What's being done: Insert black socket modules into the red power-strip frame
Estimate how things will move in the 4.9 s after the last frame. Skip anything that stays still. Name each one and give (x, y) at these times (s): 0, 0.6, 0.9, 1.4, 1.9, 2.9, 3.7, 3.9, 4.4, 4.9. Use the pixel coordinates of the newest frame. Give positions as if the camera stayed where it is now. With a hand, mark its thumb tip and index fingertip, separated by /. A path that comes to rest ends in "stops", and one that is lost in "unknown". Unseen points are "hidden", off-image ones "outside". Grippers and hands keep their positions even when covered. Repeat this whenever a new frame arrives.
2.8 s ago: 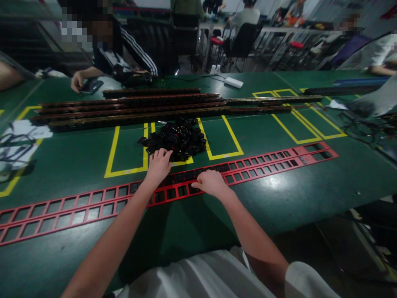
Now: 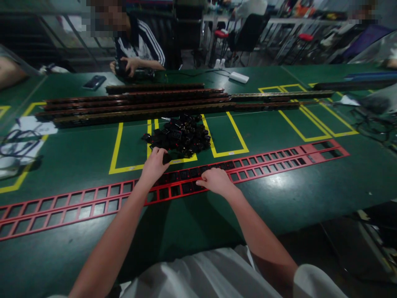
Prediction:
black socket module: (166, 158) (167, 181) (170, 188) (175, 189) stops
black socket module: hidden hidden hidden hidden hidden hidden (158, 151) (158, 157) (160, 190) (162, 195)
left hand: (167, 163)/(167, 155) (170, 186)/(171, 174) (168, 191)/(178, 182) (171, 199)/(185, 193) (176, 194)/(183, 184) (177, 193)/(182, 188) (160, 155)/(157, 152) (162, 161)/(159, 151) (161, 194)/(168, 182) (160, 198)/(171, 186)

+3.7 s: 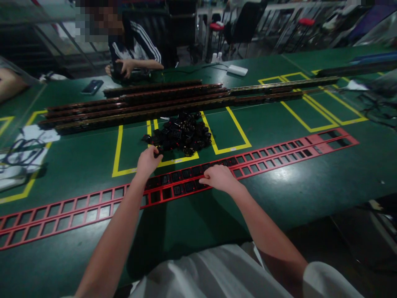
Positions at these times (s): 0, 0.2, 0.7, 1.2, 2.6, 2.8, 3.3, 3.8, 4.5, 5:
black socket module: (158, 151) (159, 157) (162, 190) (165, 195) hidden hidden hidden (166, 193) stops
black socket module: hidden hidden hidden hidden hidden hidden hidden hidden (157, 165) (152, 195)
left hand: (161, 155)/(158, 152) (163, 162)/(160, 151) (164, 194)/(170, 181) (163, 198)/(174, 186) (177, 194)/(179, 185) (177, 193)/(179, 185) (180, 197)/(180, 185) (173, 161)/(172, 152) (159, 163)/(160, 159) (156, 197)/(159, 192)

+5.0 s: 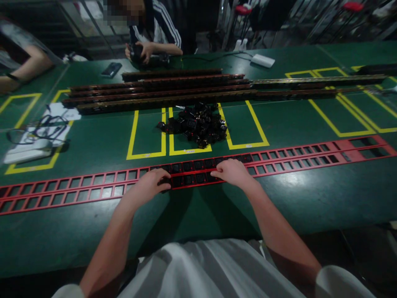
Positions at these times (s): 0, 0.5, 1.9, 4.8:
left hand: (167, 184)/(170, 180) (166, 177)/(173, 180) (176, 182)/(172, 191) unknown
right hand: (211, 172)/(220, 176) (211, 172)/(220, 176) (211, 172)/(220, 176) (185, 179)/(194, 186)

